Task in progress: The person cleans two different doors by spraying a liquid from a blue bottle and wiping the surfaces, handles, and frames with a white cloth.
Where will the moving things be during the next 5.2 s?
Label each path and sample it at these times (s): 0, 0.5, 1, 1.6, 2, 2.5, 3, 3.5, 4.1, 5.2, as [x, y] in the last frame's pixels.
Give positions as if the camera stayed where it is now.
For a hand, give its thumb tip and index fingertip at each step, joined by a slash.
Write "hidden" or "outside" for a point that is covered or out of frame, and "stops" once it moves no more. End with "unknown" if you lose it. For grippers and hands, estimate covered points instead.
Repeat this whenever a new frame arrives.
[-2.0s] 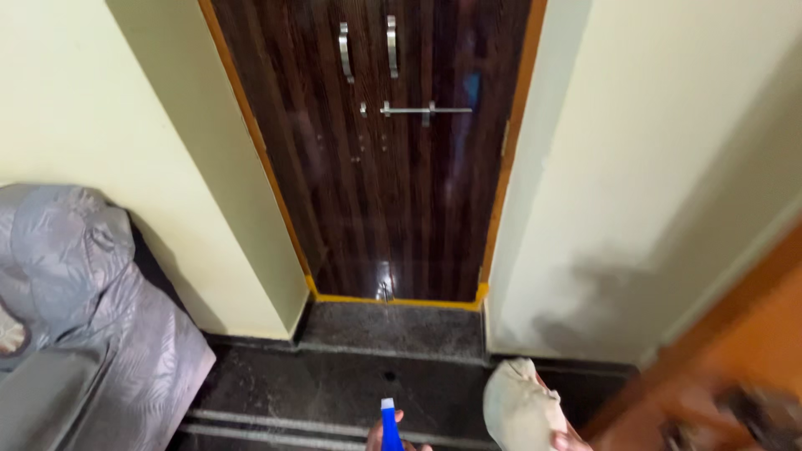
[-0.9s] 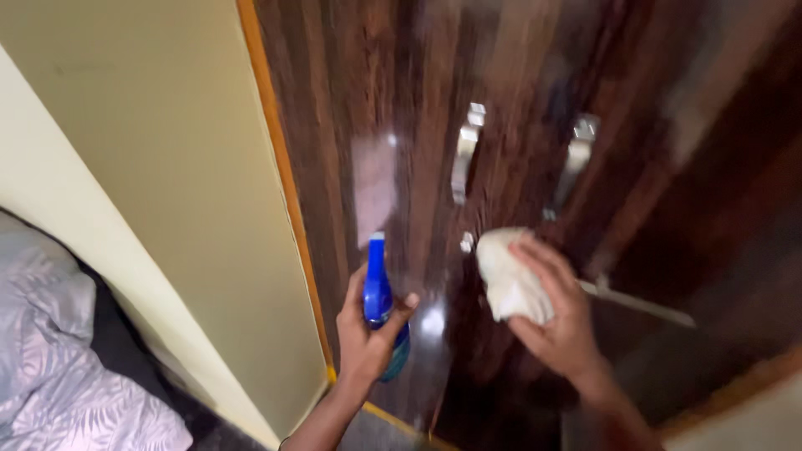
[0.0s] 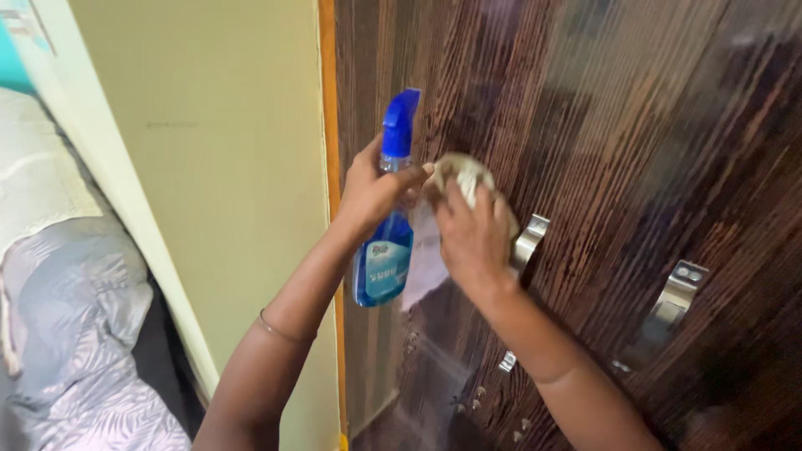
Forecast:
blue spray bottle: [388, 215] [414, 184] [378, 186] [371, 225] [436, 242] [563, 254] outside outside [507, 423] outside
white cloth: [469, 194] [463, 245] [447, 251] [447, 253] [474, 273] [561, 389] outside outside outside [754, 389]
left hand: [427, 168]/[410, 143] [452, 146]/[447, 124] [410, 138]/[399, 121] [407, 195]/[400, 175] [495, 222]/[495, 195] [657, 214]/[646, 199] outside outside [559, 414]/[548, 364] outside
right hand: [452, 226]/[442, 202] [446, 272]/[429, 242] [436, 275]/[417, 249] [430, 274]/[418, 252] [417, 275]/[420, 256] [546, 419]/[532, 378] outside outside [733, 179]/outside [759, 414]/[718, 378]

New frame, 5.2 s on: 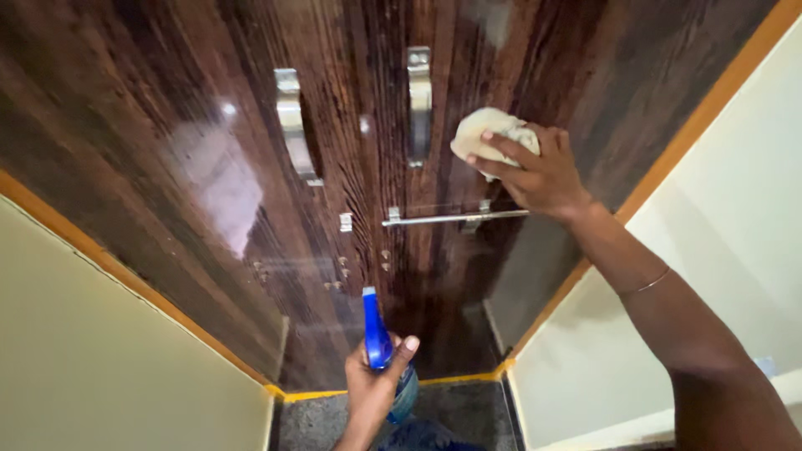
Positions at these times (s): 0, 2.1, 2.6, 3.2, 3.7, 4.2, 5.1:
blue spray bottle: [388, 366] [436, 368] [441, 373] [435, 404] [442, 397] [434, 397] [395, 394]
white cloth: [494, 140] hidden [372, 38] [391, 196] [422, 109] [419, 197] [375, 187]
left hand: [411, 343]/[400, 351] [463, 356]/[449, 366] [468, 361]/[452, 370] [463, 386]/[453, 397] [468, 384]/[455, 396] [462, 380]/[450, 391] [425, 377]/[413, 387]

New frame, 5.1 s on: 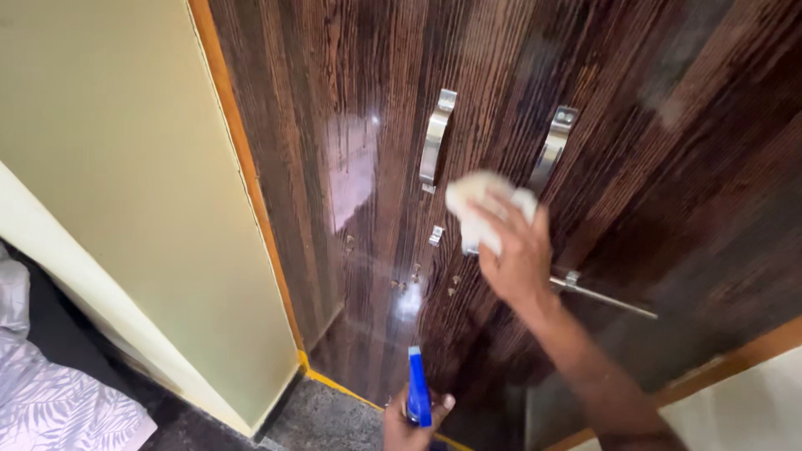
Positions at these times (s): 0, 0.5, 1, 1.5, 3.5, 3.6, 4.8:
blue spray bottle: [417, 403] [399, 398] [361, 402] [333, 416] [320, 385] [320, 381] [306, 371]
white cloth: [486, 209] [482, 81] [456, 205] [400, 234] hidden outside hidden
left hand: [450, 404]/[435, 407] [424, 400]/[409, 403] [389, 399]/[374, 402] [367, 411]/[354, 417] [351, 382]/[334, 364] [347, 378]/[329, 358] [344, 360]/[333, 363]
right hand: [487, 234]/[476, 204] [466, 114]/[462, 64] [435, 235]/[447, 195] [395, 264]/[387, 232] unknown

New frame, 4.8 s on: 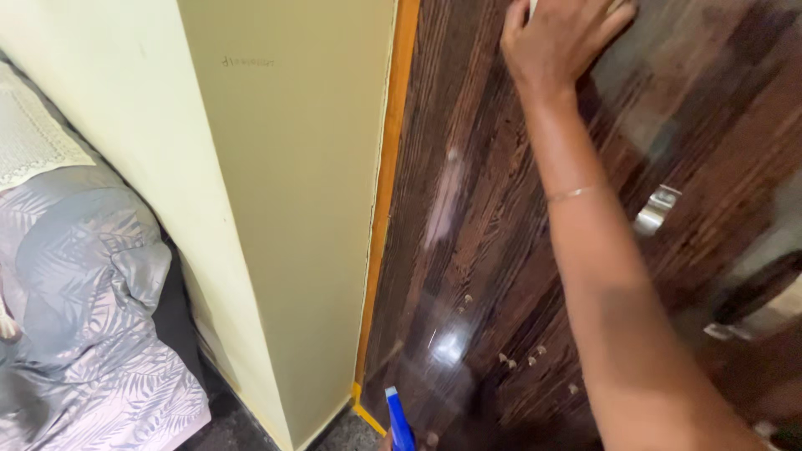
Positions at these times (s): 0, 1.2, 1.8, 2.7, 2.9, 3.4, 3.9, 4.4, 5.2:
blue spray bottle: [401, 428] [389, 441] outside outside outside outside outside outside outside
white cloth: hidden hidden [398, 250] [547, 177] [507, 206] [435, 279] [471, 376] [577, 228] [480, 324]
left hand: [443, 428]/[430, 427] [421, 438]/[408, 438] outside outside outside outside outside outside outside

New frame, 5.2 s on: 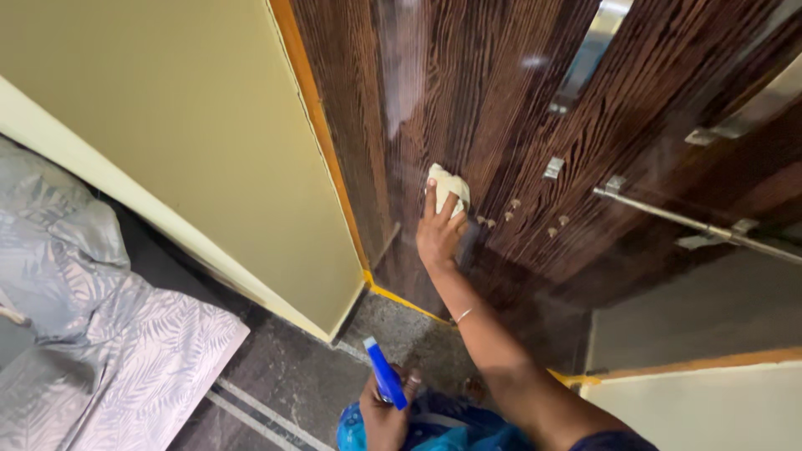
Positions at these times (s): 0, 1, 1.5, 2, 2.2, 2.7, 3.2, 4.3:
blue spray bottle: [387, 385] [406, 381] [400, 383] [429, 375] [434, 376] [492, 359] [517, 344] [573, 353]
white cloth: [447, 190] [505, 153] [453, 245] [583, 151] [619, 164] [692, 188] outside [727, 271]
left hand: [418, 377]/[406, 379] [438, 379]/[426, 379] [432, 379]/[418, 379] [458, 376]/[444, 377] [464, 379]/[452, 379] [520, 362]/[509, 361] [548, 347]/[534, 347] [605, 358]/[588, 357]
right hand: [425, 220]/[433, 182] [476, 185]/[498, 136] [435, 255]/[448, 224] [572, 188]/[559, 143] [623, 194]/[600, 159] [695, 218]/[674, 190] outside [728, 296]/[733, 263]

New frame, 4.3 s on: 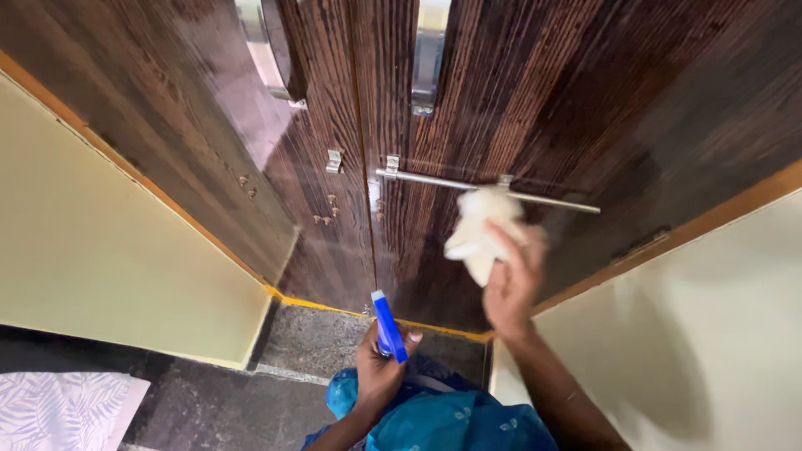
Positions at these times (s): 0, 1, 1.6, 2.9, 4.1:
blue spray bottle: [390, 338] [394, 345] [399, 343] [402, 340] [408, 346]
white cloth: [484, 233] [482, 212] [486, 200] [483, 195] [474, 192]
left hand: [417, 335]/[406, 338] [422, 340]/[410, 345] [425, 339]/[414, 343] [432, 336]/[421, 339] [434, 340]/[423, 342]
right hand: [492, 255]/[483, 225] [474, 221]/[475, 210] [475, 230]/[486, 180] [469, 211]/[482, 177] [477, 214]/[461, 178]

